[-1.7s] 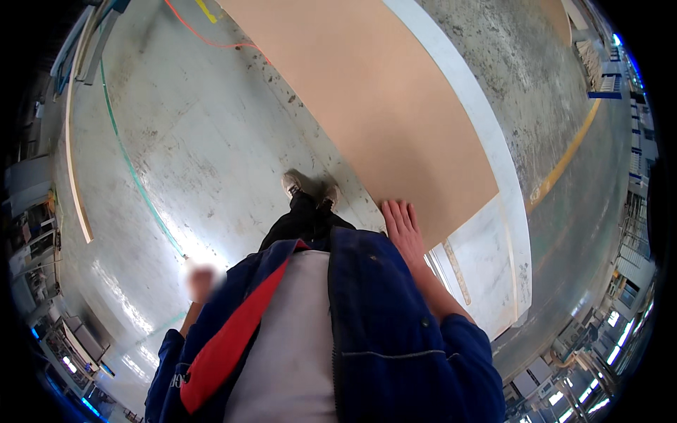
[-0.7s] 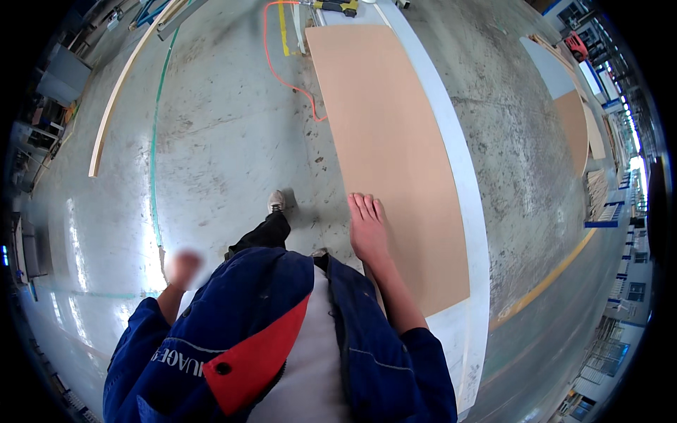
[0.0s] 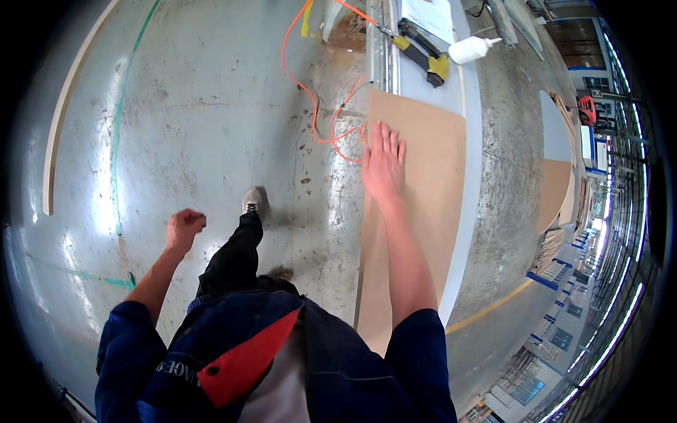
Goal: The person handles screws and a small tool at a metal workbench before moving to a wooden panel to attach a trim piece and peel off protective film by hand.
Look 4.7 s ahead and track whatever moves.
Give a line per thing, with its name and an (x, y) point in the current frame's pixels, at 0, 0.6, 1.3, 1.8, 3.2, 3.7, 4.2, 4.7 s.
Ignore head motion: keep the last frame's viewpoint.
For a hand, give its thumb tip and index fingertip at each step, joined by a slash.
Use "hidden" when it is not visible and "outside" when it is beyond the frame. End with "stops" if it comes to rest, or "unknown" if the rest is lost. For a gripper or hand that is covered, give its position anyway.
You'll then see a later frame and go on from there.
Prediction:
small piece of sandpaper: (201, 226) (367, 96) (373, 94) (374, 95) (364, 193) (368, 204) (370, 201) hidden
left hand: (202, 220)/(201, 219) (363, 100)/(364, 96) (368, 97)/(370, 94) (368, 98)/(369, 96) (361, 190)/(363, 185) (364, 214)/(368, 207) (365, 211)/(366, 204) (363, 193)/(367, 186)
right hand: (364, 148)/(379, 124) (405, 142)/(416, 116) (406, 143)/(417, 117) (406, 142)/(417, 118) (405, 139)/(417, 116) stops

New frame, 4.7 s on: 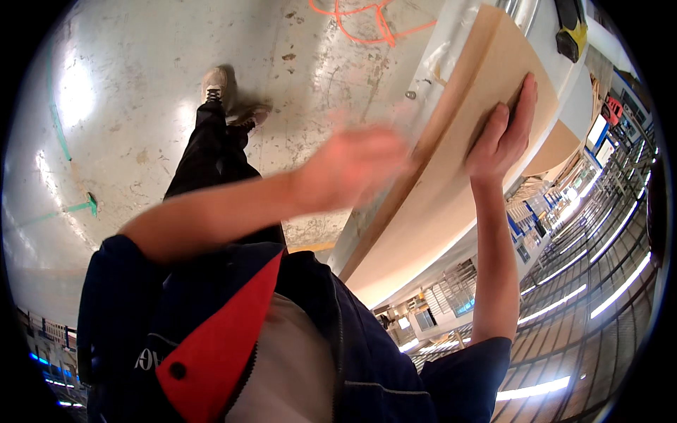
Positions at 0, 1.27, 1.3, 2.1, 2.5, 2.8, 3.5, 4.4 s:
left hand: (395, 174)/(407, 168) (407, 140)/(423, 134) (422, 107)/(439, 99) (442, 106)/(449, 95) (459, 50)/(465, 36) (462, 70)/(469, 60) (434, 74)/(437, 70) (470, 19)/(470, 14)

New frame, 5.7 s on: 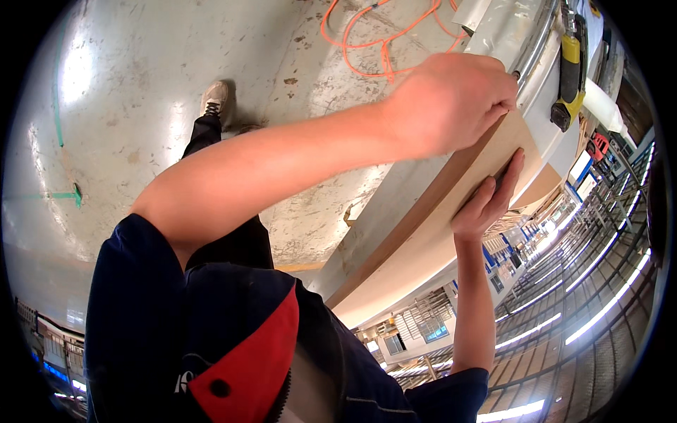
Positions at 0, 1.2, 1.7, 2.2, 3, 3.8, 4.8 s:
small piece of sandpaper: hidden hidden hidden hidden (404, 230) (347, 292) hidden
left hand: (492, 110)/(504, 104) (415, 196)/(423, 189) (405, 204)/(409, 202) (350, 266)/(358, 267) (393, 227)/(399, 226) (338, 288)/(342, 288) (351, 264)/(360, 265)
right hand: (491, 176)/(518, 151) (494, 168)/(518, 142) (411, 239)/(453, 211) (402, 255)/(442, 228) stops

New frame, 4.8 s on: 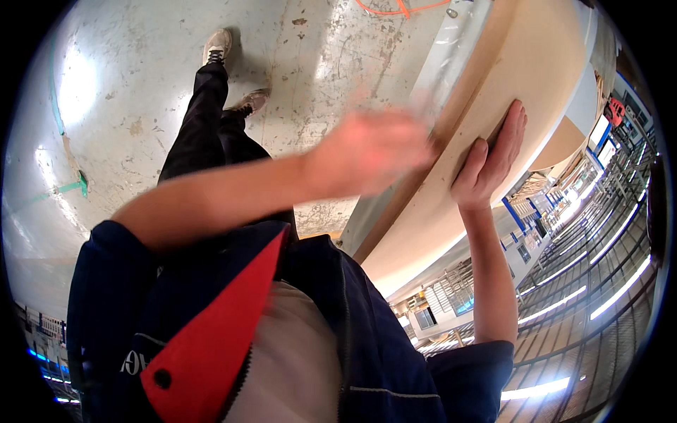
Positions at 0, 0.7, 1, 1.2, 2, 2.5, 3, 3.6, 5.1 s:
long tan wooden panel: (457, 169) (457, 169) (457, 169) (457, 169) (457, 169) (457, 169) (457, 169) (457, 169) (412, 232)
small piece of sandpaper: hidden hidden hidden hidden hidden hidden (85, 176) (112, 84) (497, 344)
left hand: (409, 157)/(423, 157) (395, 179)/(407, 179) (477, 62)/(482, 52) (389, 192)/(403, 194) (453, 104)/(456, 96) (338, 178)/(341, 179) (80, 172)/(81, 174) (114, 74)/(116, 68) (489, 345)/(489, 352)
right hand: (480, 143)/(517, 108) (478, 144)/(516, 111) (478, 141)/(514, 107) (478, 145)/(516, 112) (482, 143)/(518, 110) (470, 130)/(513, 99) (370, 194)/(393, 166) (344, 245)/(372, 237) (403, 364)/(414, 368)

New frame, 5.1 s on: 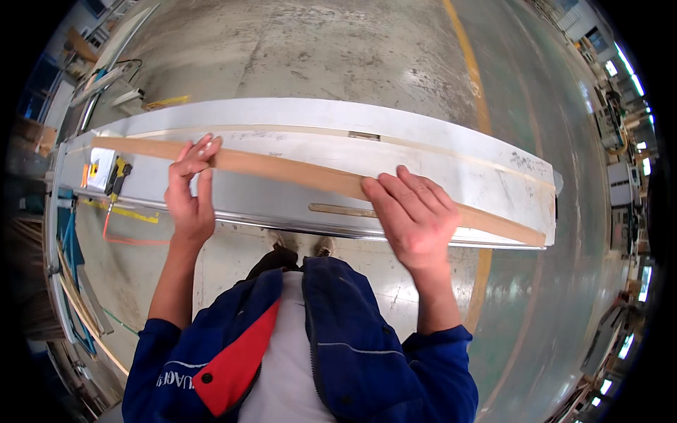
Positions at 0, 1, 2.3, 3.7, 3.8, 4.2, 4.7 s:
long tan wooden panel: (307, 174) (368, 183) (353, 167) (300, 121) (298, 125) (299, 139) (238, 158)
small piece of sandpaper: (206, 148) (196, 136) hidden hidden hidden hidden (196, 173)
left hand: (206, 168)/(204, 165) (194, 153)/(194, 149) (198, 144)/(200, 141) (231, 119)/(228, 105) (237, 122)/(231, 109) (223, 140)/(224, 141) (202, 195)/(199, 194)
right hand: (379, 197)/(372, 180) (527, 238)/(546, 221) (447, 198)/(454, 177) (304, 161)/(305, 122) (303, 161)/(304, 123) (307, 176)/(305, 131) (312, 188)/(313, 153)

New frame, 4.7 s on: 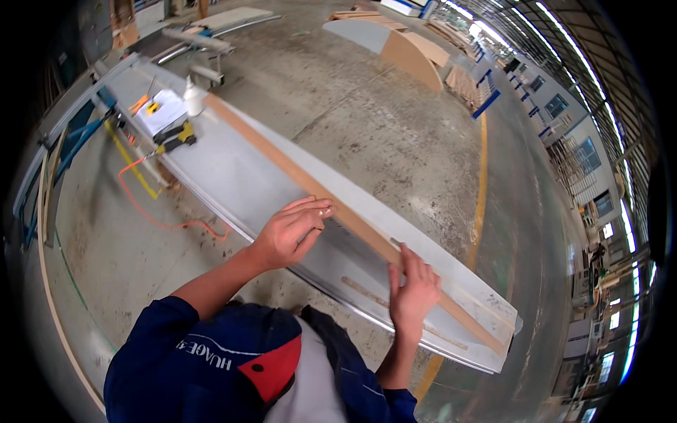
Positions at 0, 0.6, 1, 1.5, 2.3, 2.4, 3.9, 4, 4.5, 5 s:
long tan wooden panel: (349, 220) (272, 246) (274, 236) (291, 225) (251, 213) stops
small piece of sandpaper: (326, 211) (218, 227) (227, 247) (252, 245) (207, 225) (206, 221) (200, 198) stops
left hand: (318, 229)/(319, 227) (212, 224)/(214, 222) (227, 248)/(230, 246) (258, 249)/(259, 250) (208, 229)/(207, 226) (207, 226)/(206, 222) (201, 203)/(200, 202) stops
right hand: (390, 267)/(404, 247) (351, 327)/(360, 311) (343, 329)/(345, 316) (347, 312)/(351, 292) (233, 197)/(229, 172) (232, 197)/(229, 172) (228, 190)/(227, 167) stops

